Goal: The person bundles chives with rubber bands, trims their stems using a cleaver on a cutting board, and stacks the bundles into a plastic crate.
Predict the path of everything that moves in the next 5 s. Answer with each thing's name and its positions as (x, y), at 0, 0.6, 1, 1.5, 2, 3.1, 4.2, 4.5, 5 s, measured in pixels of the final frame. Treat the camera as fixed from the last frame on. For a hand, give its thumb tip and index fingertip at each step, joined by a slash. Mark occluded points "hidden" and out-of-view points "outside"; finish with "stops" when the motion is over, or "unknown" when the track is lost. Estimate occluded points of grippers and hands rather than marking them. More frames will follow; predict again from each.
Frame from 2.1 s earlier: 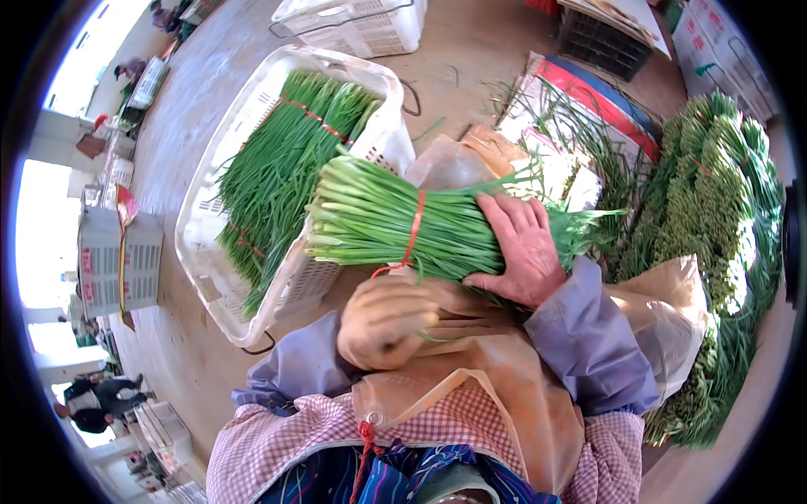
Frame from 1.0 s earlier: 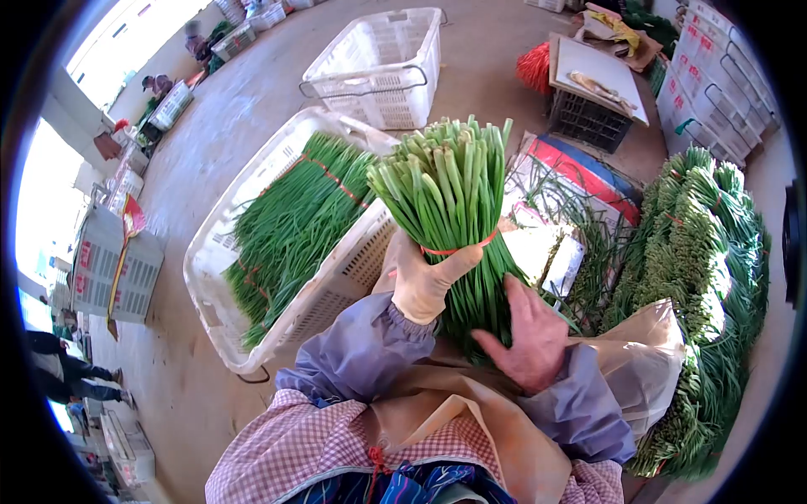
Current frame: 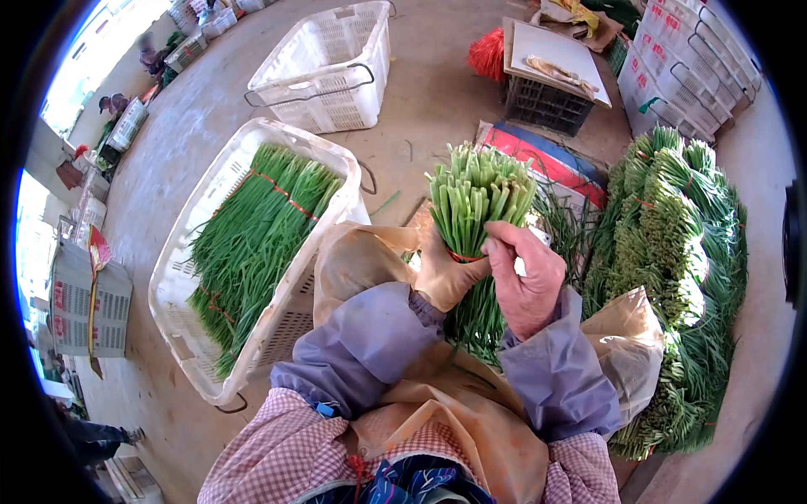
chive bundle with red band: (479, 233) (483, 236) (475, 232) (485, 223) (484, 220) (502, 240) (500, 243) (503, 251) (511, 250)
left hand: (502, 256)/(483, 217) (499, 263)/(464, 215) (493, 256)/(453, 214) (498, 254)/(453, 210) (489, 259)/(446, 213) (497, 269)/(469, 222) (503, 282)/(476, 230) (501, 287)/(481, 235) (504, 287)/(484, 234)
right hand: (494, 246)/(499, 225) (584, 207)/(586, 201) (628, 264)/(630, 260) (493, 239)/(496, 243) (615, 243)/(617, 225) (565, 250)/(565, 237) (504, 242)/(509, 236) (514, 234)/(515, 232) (523, 255)/(522, 249)

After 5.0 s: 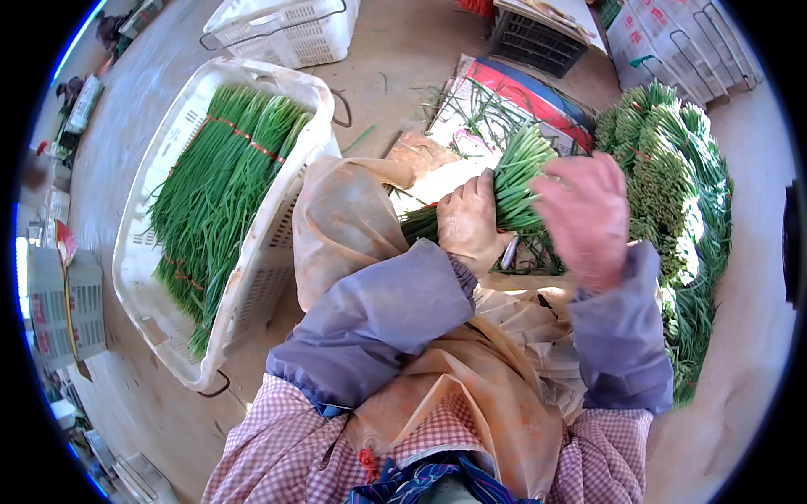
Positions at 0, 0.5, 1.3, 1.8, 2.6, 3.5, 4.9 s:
chive bundle with red band: (517, 189) (514, 183) (515, 198) (485, 174) (500, 199) hidden (433, 187)
steel cleaver: (509, 251) (509, 251) (509, 251) (509, 251) (509, 251) (507, 207) (487, 190)
left hand: (508, 231)/(486, 170) (509, 225)/(481, 174) (525, 251)/(514, 173) (509, 218)/(489, 143) (516, 237)/(490, 168) (470, 203)/(466, 172) (459, 206)/(459, 169)
right hand: (549, 198)/(546, 190) (688, 158)/(687, 146) (482, 250)/(530, 195) (437, 259)/(450, 211) (556, 145)/(526, 118) (508, 243)/(521, 234) (496, 227)/(502, 227)

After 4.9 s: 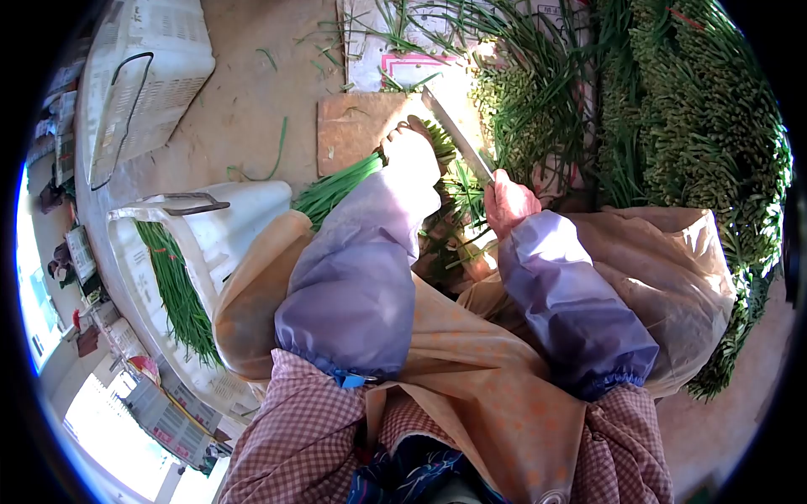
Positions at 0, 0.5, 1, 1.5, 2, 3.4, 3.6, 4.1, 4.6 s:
chive bundle with red band: (385, 161) (379, 165) (375, 163) (403, 148) (377, 279) (459, 451) (473, 473) (450, 430) (404, 473)
steel cleaver: (456, 132) (439, 112) (438, 113) (514, 135) outside stops
left hand: (433, 164)/(407, 117) (425, 155)/(418, 136) (431, 161)/(423, 135) (409, 176)/(388, 124) (433, 386)/(329, 241) (456, 471)/(431, 411) (458, 492)/(480, 441) (436, 454)/(466, 403) (370, 495)/(402, 430)
right hand: (488, 188)/(498, 184) (465, 158)/(471, 152) (456, 160)/(461, 161) (528, 176)/(547, 152) (411, 340)/(447, 186) (727, 432)/(745, 315) (619, 424)/(569, 366) (600, 397)/(545, 367) outside

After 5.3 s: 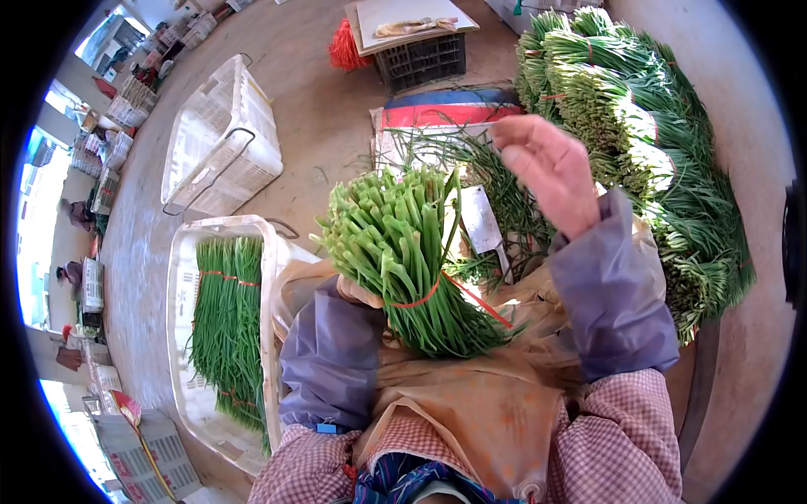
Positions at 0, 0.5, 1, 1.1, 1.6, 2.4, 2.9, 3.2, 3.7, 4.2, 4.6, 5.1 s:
chive bundle with red band: (406, 265) (400, 270) (395, 271) (395, 273) (396, 273) (411, 262) (433, 260) (436, 261) (411, 224) (352, 224) (362, 215) (339, 202)
left hand: (369, 292)/(399, 213) (390, 235)/(412, 226) (404, 233)/(429, 229) (409, 239)/(430, 235) (434, 261)/(439, 218) (379, 298)/(413, 211) (402, 295)/(433, 217) (400, 310)/(429, 213) (388, 230)/(370, 186) (246, 227)/(259, 213) (280, 225)/(293, 212) (224, 302)/(212, 273)
right hand: (507, 148)/(501, 127) (517, 130)/(509, 131) (496, 180)/(490, 181) (540, 167)/(535, 172) (455, 210)/(452, 183) (483, 201)/(474, 207) (477, 177)/(477, 193) (721, 104)/(713, 112) (395, 270)/(399, 194) (536, 196)/(532, 198) (359, 231)/(357, 144) (316, 279)/(284, 216)

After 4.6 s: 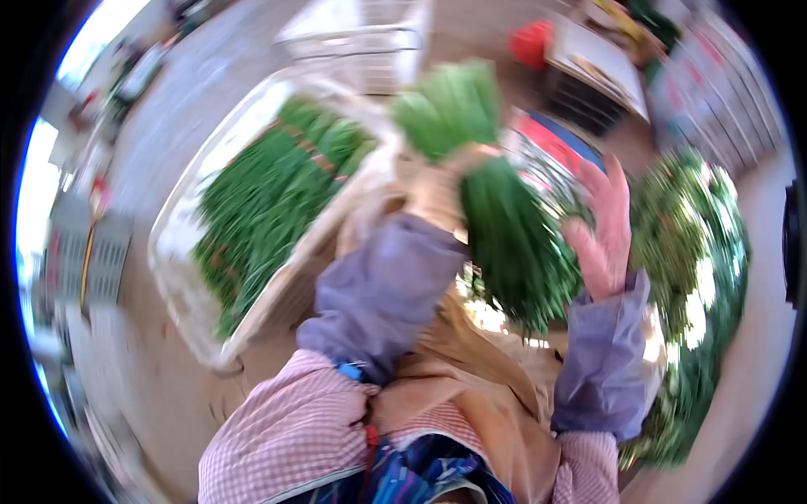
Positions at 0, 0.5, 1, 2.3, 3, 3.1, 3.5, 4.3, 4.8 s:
chive bundle with red band: (485, 189) (474, 164) (352, 67) (305, 188) stops
chive bundle with red band: hidden (221, 289) (251, 292) (232, 284) (275, 280) stops
left hand: (484, 152)/(491, 150) (382, 174)/(362, 132) (236, 315)/(226, 296) (209, 270)/(204, 266) (239, 279)/(226, 269) stops
right hand: (564, 221)/(603, 158) (456, 219)/(471, 143) (324, 113)/(284, 62) (242, 270)/(227, 270) (306, 157)/(309, 160) (295, 168)/(300, 172) (292, 176)/(299, 173) (258, 167)/(256, 170) (262, 171)/(265, 170)

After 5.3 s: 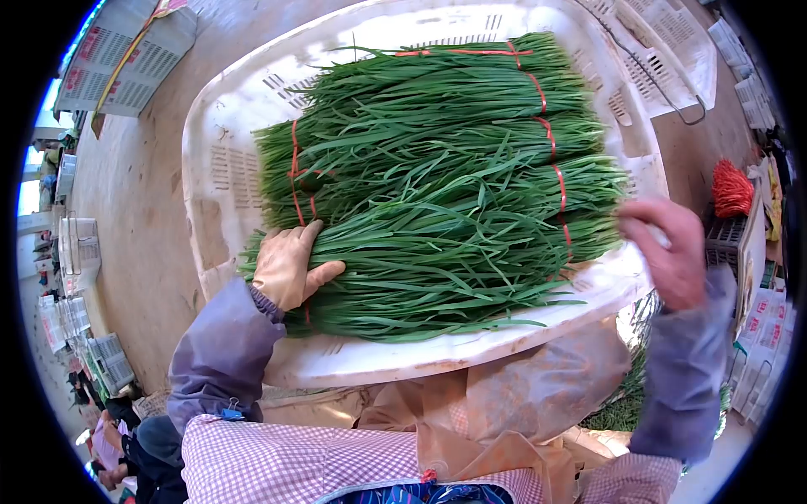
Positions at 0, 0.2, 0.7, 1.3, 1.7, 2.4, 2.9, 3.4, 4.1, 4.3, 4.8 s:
left hand: (339, 267)/(317, 221) (338, 268)/(316, 221) (342, 268)/(316, 223) (339, 267)/(314, 222) (338, 267)/(314, 222) (424, 239)/(441, 219) (454, 241)/(465, 181) stops
right hand: (626, 225)/(622, 211) (441, 183)/(450, 177) (440, 157)/(442, 161) (414, 201)/(409, 187) (413, 183)/(417, 189) (521, 219)/(509, 201) (546, 193)/(546, 197) (482, 225)/(474, 208) (651, 307)/(648, 305) (616, 278)/(615, 270) (531, 256)/(536, 261)

